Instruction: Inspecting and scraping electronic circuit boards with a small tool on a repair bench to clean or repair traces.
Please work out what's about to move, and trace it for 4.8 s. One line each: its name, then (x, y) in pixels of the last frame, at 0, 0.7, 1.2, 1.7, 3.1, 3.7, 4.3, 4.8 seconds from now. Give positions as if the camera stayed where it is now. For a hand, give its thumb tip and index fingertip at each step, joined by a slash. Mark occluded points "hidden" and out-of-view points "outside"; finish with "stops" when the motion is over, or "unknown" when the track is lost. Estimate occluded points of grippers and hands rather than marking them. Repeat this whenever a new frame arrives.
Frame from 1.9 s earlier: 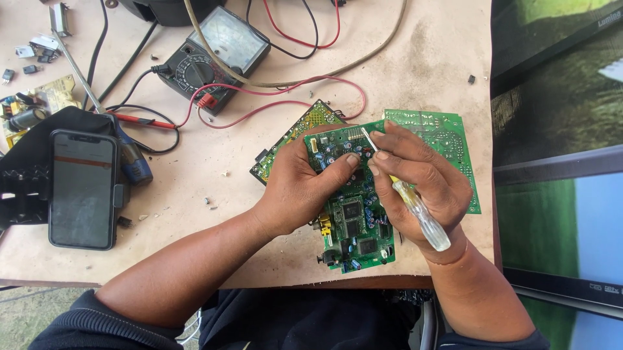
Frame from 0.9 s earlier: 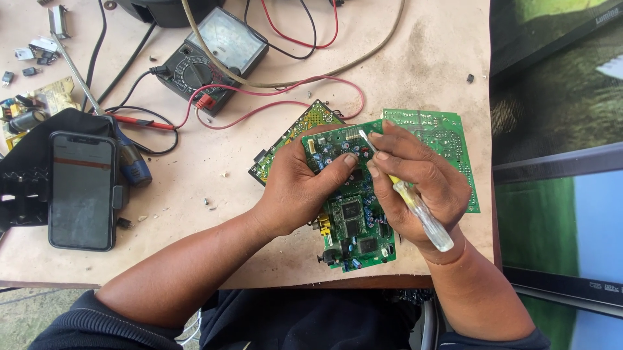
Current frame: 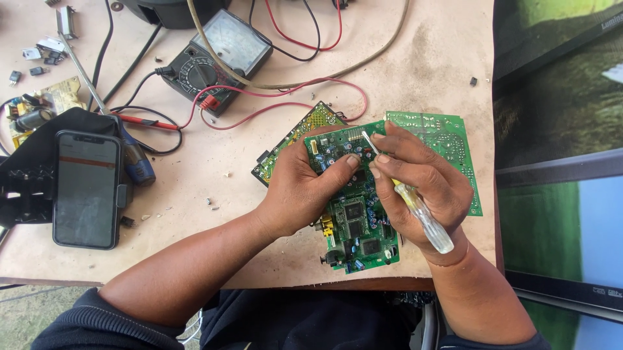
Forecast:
green circuit board with chips and blue capacitors: (354, 197) (354, 197) (352, 194) (352, 196) (351, 196) (349, 192) (331, 188) (318, 188)
small screwdriver with clear yellow handle: (407, 193) (409, 196) (404, 194) (401, 195) (401, 193) (399, 188) (471, 165) (410, 176)
left hand: (353, 158)/(358, 147) (353, 157)/(359, 142) (352, 155)/(358, 143) (353, 157)/(358, 142) (352, 157)/(357, 141) (350, 156)/(354, 136) (347, 158)/(349, 128) (345, 185)/(331, 141)
right hand: (375, 171)/(380, 164) (376, 172)/(381, 166) (373, 173)/(377, 166) (371, 171)/(375, 166) (370, 170)/(374, 163) (368, 167)/(374, 161) (445, 139)/(432, 135) (367, 161)/(368, 156)

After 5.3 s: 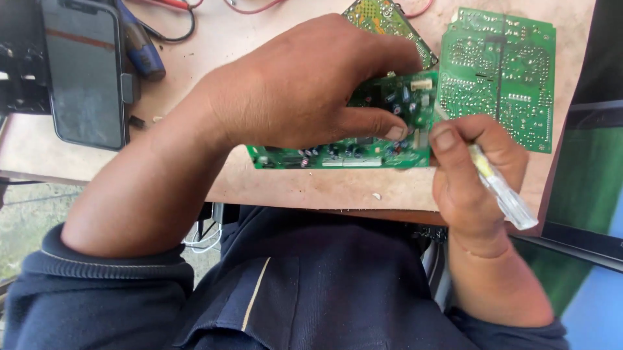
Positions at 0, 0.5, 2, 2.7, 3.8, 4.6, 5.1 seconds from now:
green circuit board with chips and blue capacitors: (341, 126) (328, 133) (370, 157) (384, 157) (384, 159) (380, 160) (380, 163)
small screwdriver with clear yellow handle: (485, 169) (465, 168) (480, 174) (483, 168) (480, 171) stops
left hand: (402, 135)/(395, 85) (393, 134)/(384, 98) (347, 171)/(331, 109) (136, 162)/(113, 155) (128, 163)/(86, 163) (142, 154)/(8, 114) (148, 121)/(7, 69)
right hand: (444, 132)/(442, 135) (438, 132)/(424, 139) (454, 150)/(459, 137) (461, 146)/(467, 137) (459, 153)/(467, 141) (459, 153)/(465, 142) (459, 157)/(463, 147)

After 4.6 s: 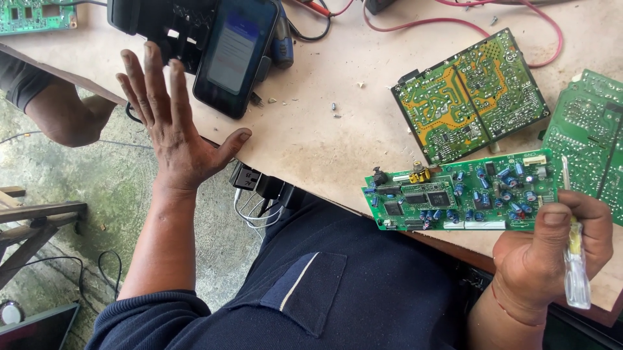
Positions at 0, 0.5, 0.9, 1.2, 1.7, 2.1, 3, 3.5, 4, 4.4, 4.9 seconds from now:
green circuit board with chips and blue capacitors: (459, 192) (458, 195) (454, 195) (453, 194) (450, 192) (449, 195) (449, 192) (496, 180) (533, 208) (529, 180) (509, 172)
small screwdriver with clear yellow handle: (573, 234) (570, 237) (563, 238) (561, 236) (557, 232) (555, 236) (555, 234) (603, 233) outside outside (591, 260)
smartphone in black strap mount: (237, 55) (239, 53) (238, 41) (239, 39) (240, 37) (245, 36) (248, 31) (246, 53) stops
left hand: (251, 126)/(178, 66) (265, 99)/(191, 31) (260, 89)/(189, 4) (259, 87)/(196, 2) (274, 79)/(200, 10) (275, 70)/(215, 6) (282, 69)/outside (445, 239)/(467, 131) (571, 235)/(578, 176) (541, 185)/(558, 161) (529, 174)/(540, 145)
right hand: (556, 208)/(561, 200) (554, 211)/(557, 203) (548, 212)/(549, 203) (546, 209)/(549, 201) (540, 206)/(544, 198) (540, 210)/(542, 202) (538, 207)/(542, 199) (585, 200)/(584, 193) (619, 209)/(613, 200) outside (570, 216)/(584, 214)

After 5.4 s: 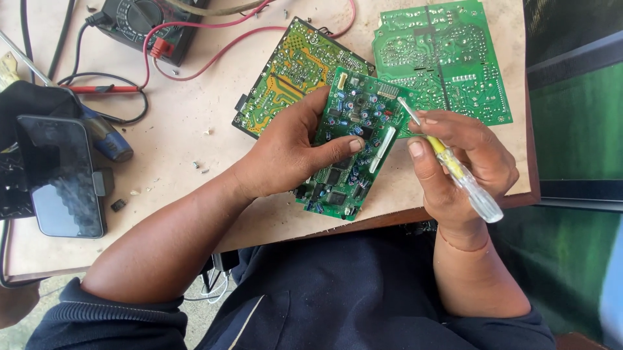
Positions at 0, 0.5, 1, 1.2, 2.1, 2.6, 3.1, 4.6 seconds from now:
green circuit board with chips and blue capacitors: (351, 144) (348, 141) (347, 143) (347, 143) (348, 141) (348, 132) (346, 131) (351, 124)
small screwdriver with clear yellow handle: (449, 161) (442, 154) (423, 152) (416, 153) (445, 159) (495, 175) (606, 197) (573, 206)
left hand: (360, 141)/(357, 117) (358, 137)/(353, 115) (359, 137)/(342, 117) (358, 135)/(340, 117) (360, 135)/(341, 117) (346, 125)/(349, 98) (344, 122)/(344, 99) (334, 127)/(347, 90)
right hand: (418, 136)/(427, 128) (413, 128)/(422, 117) (396, 124)/(405, 116) (393, 124)/(395, 115) (414, 134)/(422, 128) (457, 157)/(460, 145) outside/(566, 191) (554, 175)/(527, 196)

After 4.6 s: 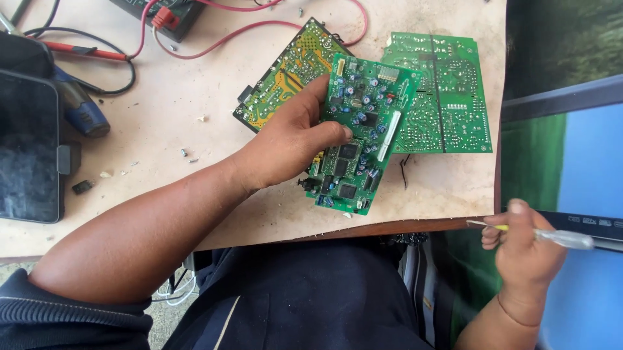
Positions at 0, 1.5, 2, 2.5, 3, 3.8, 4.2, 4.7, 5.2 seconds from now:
green circuit board with chips and blue capacitors: (362, 134) (384, 121) (381, 124) (381, 122) (381, 121) (399, 126) (422, 93) (413, 108) (409, 115)
small screwdriver with clear yellow handle: (531, 232) (448, 159) (447, 160) (446, 162) (446, 164) (488, 161) (554, 136) (525, 154) (518, 162)
left hand: (347, 135)/(362, 101) (352, 134)/(374, 100) (361, 121)/(374, 102) (357, 111)/(366, 108) (356, 123)/(372, 98) (361, 122)/(382, 112) (337, 93)/(318, 90) (353, 128)/(366, 96) (365, 141)/(356, 101)
right hand: (519, 204)/(493, 219) (388, 170)/(438, 123) (386, 173)/(437, 125) (384, 173)/(440, 125) (380, 173)/(441, 127) (415, 184)/(466, 127) (500, 139)/(556, 92) (485, 142)/(517, 116) (479, 150)/(506, 124)

